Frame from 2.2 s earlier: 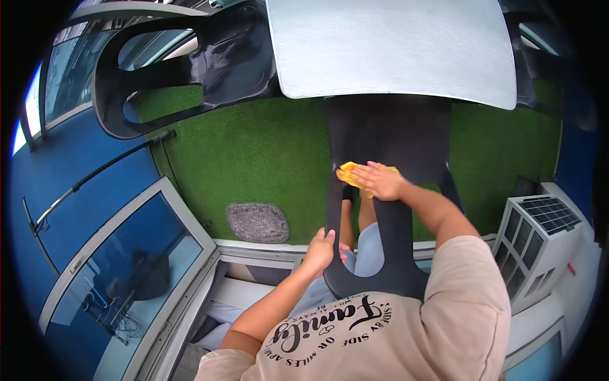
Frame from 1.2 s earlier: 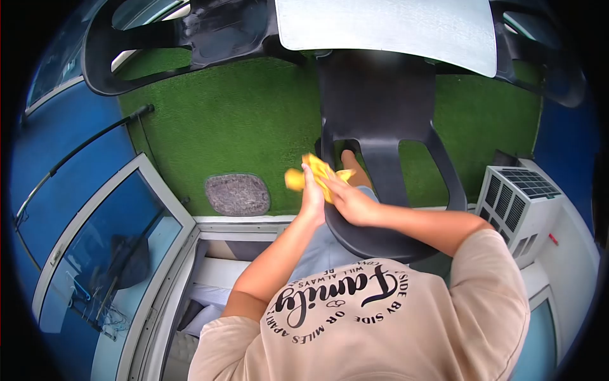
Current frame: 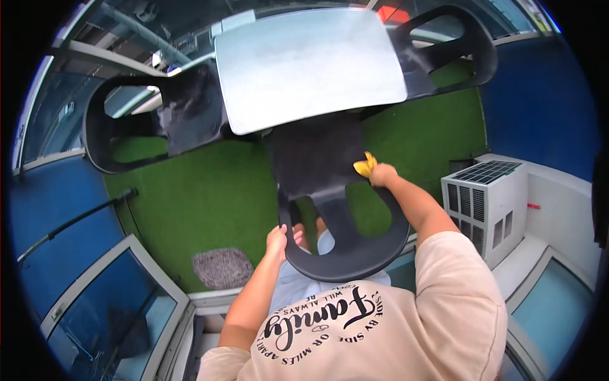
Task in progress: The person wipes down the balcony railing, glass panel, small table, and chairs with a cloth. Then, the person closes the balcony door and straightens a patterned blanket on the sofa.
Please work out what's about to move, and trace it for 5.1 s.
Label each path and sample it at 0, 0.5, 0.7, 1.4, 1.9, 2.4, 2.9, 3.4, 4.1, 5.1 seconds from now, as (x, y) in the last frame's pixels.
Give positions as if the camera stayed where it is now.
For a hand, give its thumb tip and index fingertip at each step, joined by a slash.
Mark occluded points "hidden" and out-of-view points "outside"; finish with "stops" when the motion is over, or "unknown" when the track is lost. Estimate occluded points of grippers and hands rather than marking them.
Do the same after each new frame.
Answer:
yellow cleaning cloth: (365, 166) (454, 135) (496, 101) (504, 87) hidden hidden hidden hidden hidden hidden
left hand: (283, 224)/(289, 225) (277, 223)/(266, 221) (351, 189)/(340, 189) (475, 87)/(464, 84) unknown
right hand: (375, 180)/(376, 176) (466, 134)/(463, 130) (499, 85)/(494, 91) (504, 73)/(499, 77) unknown

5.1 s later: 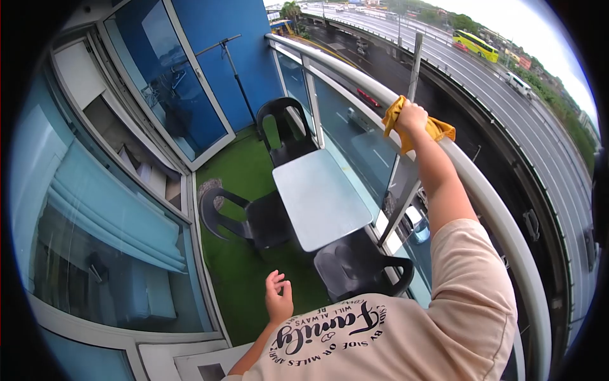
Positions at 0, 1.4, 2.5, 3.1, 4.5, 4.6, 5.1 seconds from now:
yellow cleaning cloth: (411, 124) (511, 375) (452, 254) (498, 345) (406, 260) (421, 288) (427, 300)
left hand: (289, 283)/(277, 272) (487, 331)/(495, 314) (362, 327)/(352, 314) (365, 309)/(357, 302) (360, 300)/(358, 295) stops
right hand: (400, 115)/(406, 104) (514, 371)/(522, 365) (451, 250)/(449, 246) (491, 352)/(492, 343) (394, 268)/(395, 260) (404, 289)/(406, 281) (416, 295)/(418, 289)

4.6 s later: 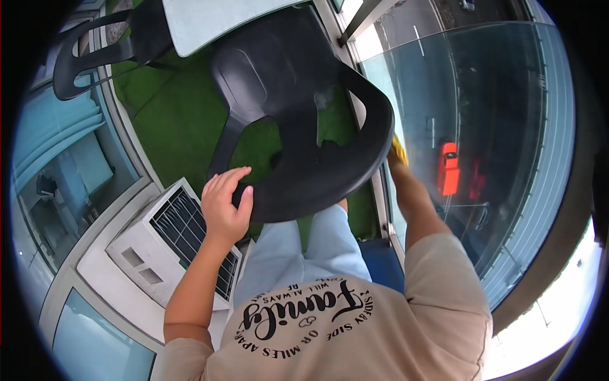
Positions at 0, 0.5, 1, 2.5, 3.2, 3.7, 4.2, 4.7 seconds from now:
yellow cleaning cloth: (399, 150) (401, 169) (381, 166) (359, 204) (289, 50) hidden hidden hidden
left hand: (248, 189)/(248, 171) (251, 190)/(250, 170) (252, 195)/(247, 171) (234, 216)/(250, 208) (76, 201)/(83, 196) (32, 128)/(42, 122) unknown
right hand: (370, 140)/(376, 125) (387, 153)/(393, 142) (386, 167)/(392, 158) (354, 169)/(354, 165) (271, 1)/(294, 7) unknown

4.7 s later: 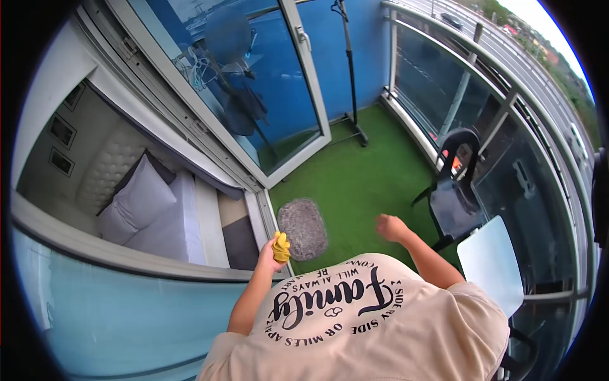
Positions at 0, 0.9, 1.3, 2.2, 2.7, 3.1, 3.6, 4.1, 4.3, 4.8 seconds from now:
yellow cleaning cloth: (281, 248) (202, 230) (198, 249) (161, 204) (180, 180) (198, 172) (189, 180) (171, 265) (169, 302) (221, 365)
white-framed glass door: (243, 81) (258, 85) (270, 72) (265, 98) (260, 106) (211, 124) (187, 127) (160, 143) (131, 167) hidden
left hand: (272, 236)/(281, 236) (198, 227)/(200, 231) (189, 246)/(193, 249) (161, 199)/(162, 202) (178, 181)/(181, 180) (194, 175)/(197, 174) (187, 181)/(194, 181) (163, 266)/(170, 276) (169, 298)/(174, 309) (219, 371)/(231, 377)
right hand: (378, 228)/(378, 220) (304, 38)/(312, 39) (299, 46)/(307, 44) (274, 84)/(290, 87) (271, 152)/(266, 149) (190, 213)/(192, 203) (163, 229)/(163, 219) (166, 222)/(177, 232) (147, 237)/(160, 244) (167, 358)/(174, 358)

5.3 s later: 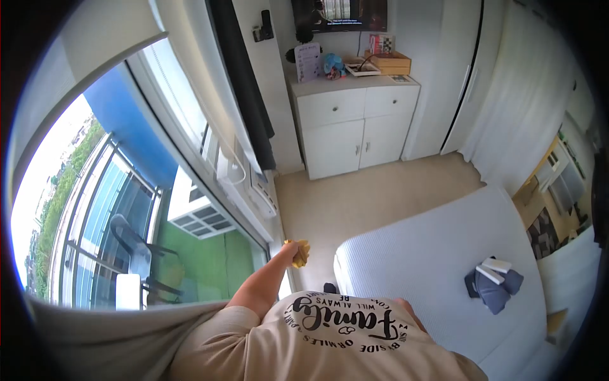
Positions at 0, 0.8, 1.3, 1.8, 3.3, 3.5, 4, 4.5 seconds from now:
yellow cleaning cloth: (300, 252) (330, 141) (407, 116) (473, 98) (558, 164) (565, 181) (575, 194) (579, 216)
left hand: (300, 245)/(306, 245) (333, 135)/(333, 139) (408, 113)/(410, 113) (473, 101)/(475, 98) (558, 161)/(558, 164) (564, 179)/(565, 182) (576, 194)/(576, 196) (581, 217)/(579, 219)
right hand: (388, 304)/(389, 303) (340, 143)/(345, 137) (402, 125)/(416, 113) (468, 102)/(479, 97) (554, 163)/(558, 167) (561, 178)/(565, 182) (575, 193)/(576, 196) (578, 231)/(578, 235)

